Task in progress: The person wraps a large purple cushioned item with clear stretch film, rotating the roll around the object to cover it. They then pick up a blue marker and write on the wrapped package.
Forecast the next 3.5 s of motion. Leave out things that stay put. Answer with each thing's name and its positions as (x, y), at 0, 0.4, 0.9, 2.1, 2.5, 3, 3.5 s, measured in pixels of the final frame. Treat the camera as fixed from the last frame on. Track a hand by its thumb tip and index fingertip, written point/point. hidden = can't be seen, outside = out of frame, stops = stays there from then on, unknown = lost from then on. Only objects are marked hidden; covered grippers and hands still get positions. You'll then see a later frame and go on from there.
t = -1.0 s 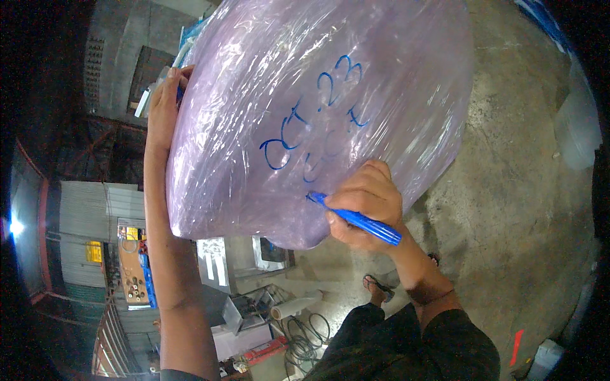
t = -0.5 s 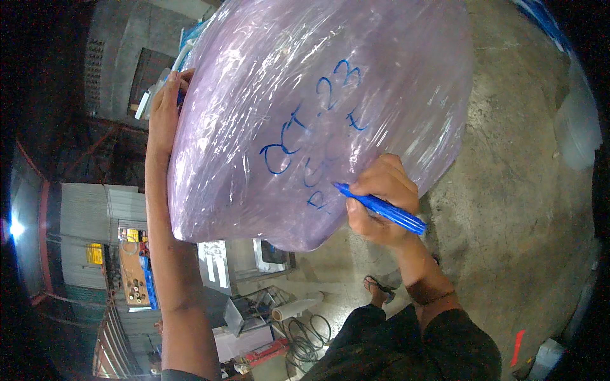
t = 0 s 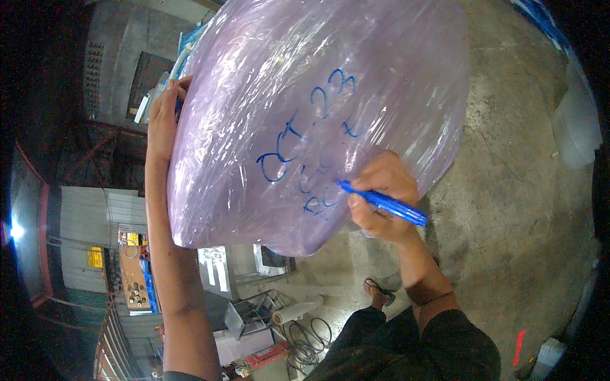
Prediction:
blue marker: (383, 202) (402, 200) (410, 170) (421, 162) (420, 171) (414, 176) (435, 112)
left hand: (170, 79)/(187, 103) (170, 81)/(187, 103) (170, 81)/(185, 106) (167, 82)/(185, 106) (167, 83)/(186, 105) (168, 82)/(188, 101) (169, 86)/(186, 88)
right hand: (358, 195)/(365, 189) (369, 196)/(377, 187) (377, 170)/(385, 158) (391, 153)/(399, 144) (395, 164)/(401, 153) (383, 169)/(391, 160) (410, 102)/(416, 97)

